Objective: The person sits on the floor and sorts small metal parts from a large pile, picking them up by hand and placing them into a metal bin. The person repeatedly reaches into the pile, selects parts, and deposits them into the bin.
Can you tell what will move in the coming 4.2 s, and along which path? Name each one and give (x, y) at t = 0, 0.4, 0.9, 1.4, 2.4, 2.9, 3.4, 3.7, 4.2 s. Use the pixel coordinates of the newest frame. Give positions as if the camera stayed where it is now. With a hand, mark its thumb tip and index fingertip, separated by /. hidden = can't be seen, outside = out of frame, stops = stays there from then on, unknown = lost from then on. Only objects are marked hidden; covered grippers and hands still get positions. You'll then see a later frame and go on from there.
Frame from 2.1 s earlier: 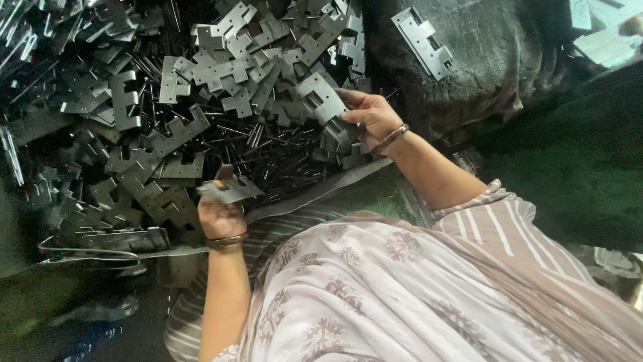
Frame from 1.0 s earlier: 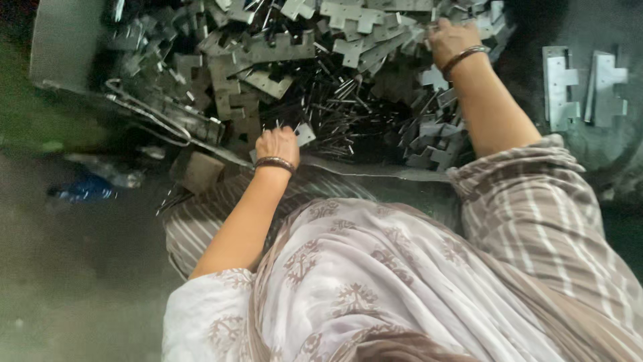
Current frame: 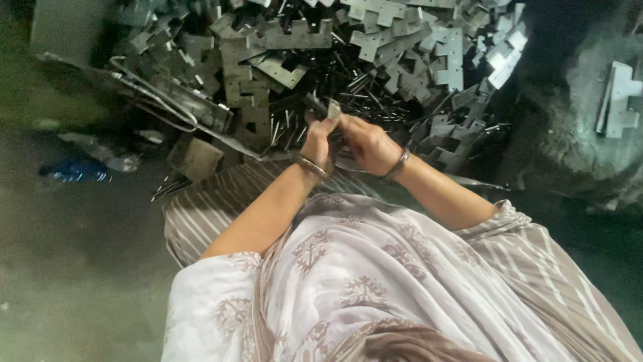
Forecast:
notched steel hinge leaf: (320, 108) (615, 51) (616, 108) hidden hidden hidden hidden hidden hidden
notched steel hinge leaf: (340, 126) (620, 51) (627, 109) hidden hidden hidden hidden hidden hidden
notched steel hinge leaf: (281, 69) (282, 75) (334, 94) (236, 64) (303, 106) (347, 117) (275, 71) (249, 69) (347, 120)
notched steel hinge leaf: hidden hidden hidden (429, 77) (422, 107) (458, 103) (417, 109) (407, 115) (355, 133)
left hand: (332, 112)/(339, 110) (294, 95)/(291, 72) (329, 96)/(335, 92) (265, 74)/(254, 33) (316, 101)/(316, 98) (342, 118)/(348, 112) (294, 67)/(301, 60) (253, 50)/(242, 39) (347, 111)/(367, 115)
right hand: (346, 147)/(335, 113) (606, 85)/(637, 47) (443, 92)/(449, 81) (431, 93)/(440, 81) (447, 91)/(458, 76) (474, 78)/(469, 78) (426, 109)/(423, 92) (410, 118)/(411, 96) (373, 157)/(356, 122)

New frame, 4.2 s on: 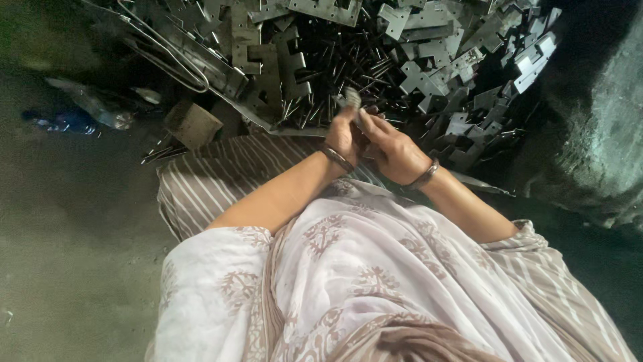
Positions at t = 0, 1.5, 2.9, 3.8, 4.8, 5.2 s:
notched steel hinge leaf: (350, 107) (628, 92) (628, 92) hidden hidden hidden
notched steel hinge leaf: (362, 121) (636, 97) (636, 97) hidden hidden hidden
notched steel hinge leaf: hidden (319, 54) (610, 58) (599, 123) stops
notched steel hinge leaf: hidden (387, 45) (619, 58) (606, 132) stops
notched steel hinge leaf: hidden hidden (295, 83) (321, 76) (334, 106) (369, 101)
notched steel hinge leaf: hidden hidden hidden (407, 70) (343, 109) (383, 95)
left hand: (352, 97)/(372, 103) (321, 71)/(319, 58) (291, 99)/(293, 77) (310, 88)/(308, 74) (329, 85)/(348, 83) (257, 105)/(225, 64)
right hand: (374, 148)/(362, 110) (421, 60)/(421, 57) (568, 113)/(598, 74) (387, 91)/(413, 70) (356, 107)/(353, 66) (401, 105)/(397, 76)

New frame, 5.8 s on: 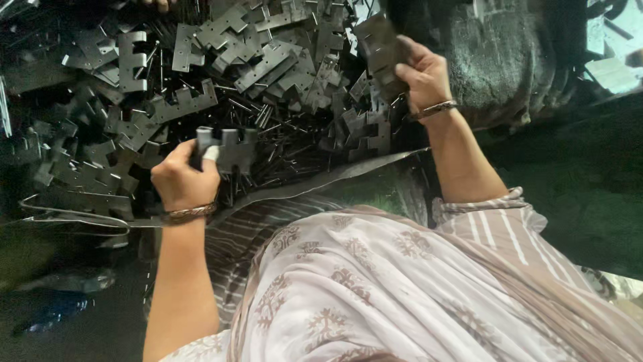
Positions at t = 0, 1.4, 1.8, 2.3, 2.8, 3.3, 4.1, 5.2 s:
notched steel hinge leaf: (375, 57) (451, 42) (451, 42) (451, 42) hidden hidden hidden hidden
notched steel hinge leaf: (389, 52) (461, 41) (461, 41) (461, 41) hidden hidden hidden hidden
notched steel hinge leaf: (228, 150) (195, 166) (175, 167) (241, 170) (369, 54) (426, 43) (426, 43) hidden
notched steel hinge leaf: hidden (311, 70) (310, 115) (227, 175) (382, 48) (437, 41) (437, 41) hidden
notched steel hinge leaf: hidden hidden hidden hidden (238, 142) (195, 164) (223, 177) (388, 26)
notched steel hinge leaf: hidden hidden hidden hidden hidden hidden (290, 99) (399, 19)
left hand: (211, 150)/(197, 142) (208, 146)/(204, 141) (183, 170)/(177, 158) (220, 151)/(245, 135) (282, 162)/(272, 153) (205, 152)/(209, 140) (233, 179)/(225, 169) (180, 161)/(118, 153)
right hand: (397, 66)/(397, 37) (355, 58)/(354, 48) (332, 124)/(325, 109) (262, 168)/(225, 153) (394, 45)/(391, 16) (368, 50)/(365, 19) (345, 57)/(341, 59) (421, 40)/(423, 9)

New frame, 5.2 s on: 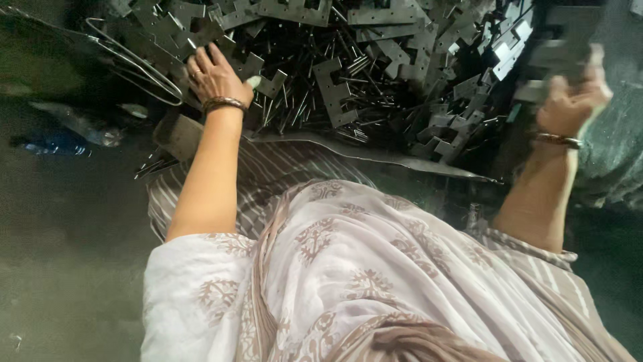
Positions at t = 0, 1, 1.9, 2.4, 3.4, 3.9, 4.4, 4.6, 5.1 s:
notched steel hinge leaf: (553, 52) (588, 102) (588, 102) (588, 102) hidden hidden hidden hidden hidden
notched steel hinge leaf: (571, 50) (599, 106) (599, 106) (599, 106) hidden hidden hidden hidden hidden
notched steel hinge leaf: (244, 68) (245, 37) (332, 114) (468, 63) (582, 58) hidden hidden hidden hidden
notched steel hinge leaf: hidden (385, 24) (345, 114) (490, 61) (595, 61) hidden hidden hidden hidden
notched steel hinge leaf: hidden hidden hidden hidden (327, 83) (264, 56) (355, 106) (501, 65) (604, 81)
notched steel hinge leaf: hidden hidden hidden hidden (421, 83) (444, 76) (371, 99) (506, 67) (617, 86)
left hand: (256, 80)/(207, 41) (281, 58)/(271, 34) (319, 92)/(336, 93) (339, 114)/(328, 59) (330, 78)/(334, 73) (291, 53)/(291, 47) (364, 116)/(351, 92) (264, 106)/(269, 101) (279, 109)/(277, 94)
right hand: (550, 84)/(571, 55) (411, 52)/(409, 21) (363, 140)/(363, 130) (492, 86)/(497, 64) (422, 97)/(416, 81) (452, 89)/(452, 70) (395, 124)/(385, 85) (517, 82)/(507, 66) (519, 72)/(530, 54)

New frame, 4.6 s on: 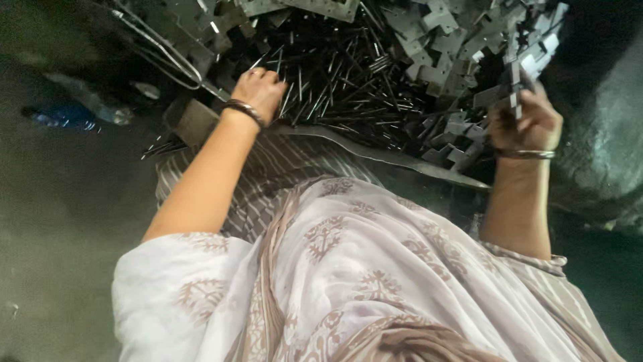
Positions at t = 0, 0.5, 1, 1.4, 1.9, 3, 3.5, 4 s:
notched steel hinge leaf: (512, 70) (610, 95) (610, 95) (610, 95) (610, 95) (610, 95) (610, 95) hidden
notched steel hinge leaf: (517, 72) (622, 100) (622, 100) (622, 100) (622, 100) (622, 100) (622, 100) hidden
notched steel hinge leaf: hidden (300, 82) (275, 28) (310, 77) (307, 80) (401, 35) (526, 38) outside
notched steel hinge leaf: hidden hidden hidden (431, 52) (459, 79) (425, 27) (547, 36) outside
notched steel hinge leaf: hidden hidden hidden hidden hidden hidden outside (374, 72)
left hand: (274, 94)/(279, 89) (289, 98)/(289, 82) (270, 48)/(268, 10) (326, 76)/(324, 63) (326, 87)/(310, 75) (384, 79)/(377, 60) (326, 27)/(323, 15) (351, 80)/(351, 77)
right hand: (526, 89)/(517, 73) (527, 82)/(539, 64) (429, 80)/(431, 74) (422, 95)/(429, 69) (476, 83)/(476, 67) (404, 96)/(408, 55) (496, 94)/(498, 60) (613, 110)/outside

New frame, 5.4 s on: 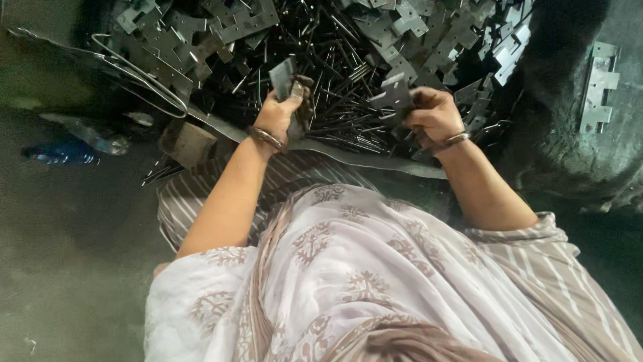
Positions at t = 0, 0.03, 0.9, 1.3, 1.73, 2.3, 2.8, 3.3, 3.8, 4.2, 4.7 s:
notched steel hinge leaf: (288, 96) (288, 99) (471, 48) outside (627, 106) stops
notched steel hinge leaf: (394, 99) (387, 106) (489, 44) outside (638, 112) stops
notched steel hinge leaf: hidden hidden hidden (219, 47) (289, 10) (286, 50) (306, 86) (372, 87) (533, 69) (637, 71) outside
notched steel hinge leaf: hidden hidden hidden hidden (407, 29) (408, 64) (391, 66) (387, 83) (551, 68) (642, 73) outside
notched steel hinge leaf: hidden hidden hidden hidden hidden hidden hidden hidden (215, 29) (267, 114) (281, 76)
left hand: (304, 99)/(310, 86) (305, 99)/(311, 87) (258, 72)/(220, 23) (232, 59)/(230, 59) (261, 36)/(243, 17) (299, 49)/(296, 49) (313, 76)/(318, 60) (280, 58)/(217, 17) (224, 46)/(223, 35) (263, 128)/(265, 109) (282, 97)/(285, 87)
right hand: (409, 120)/(404, 101) (405, 118)/(399, 103) (498, 78)/(501, 45) (642, 97)/outside (427, 52)/(404, 19) (424, 70)/(417, 55) (403, 48)/(407, 2) (396, 95)/(389, 67) (543, 93)/(556, 59) (614, 89)/outside (462, 122)/(469, 97)

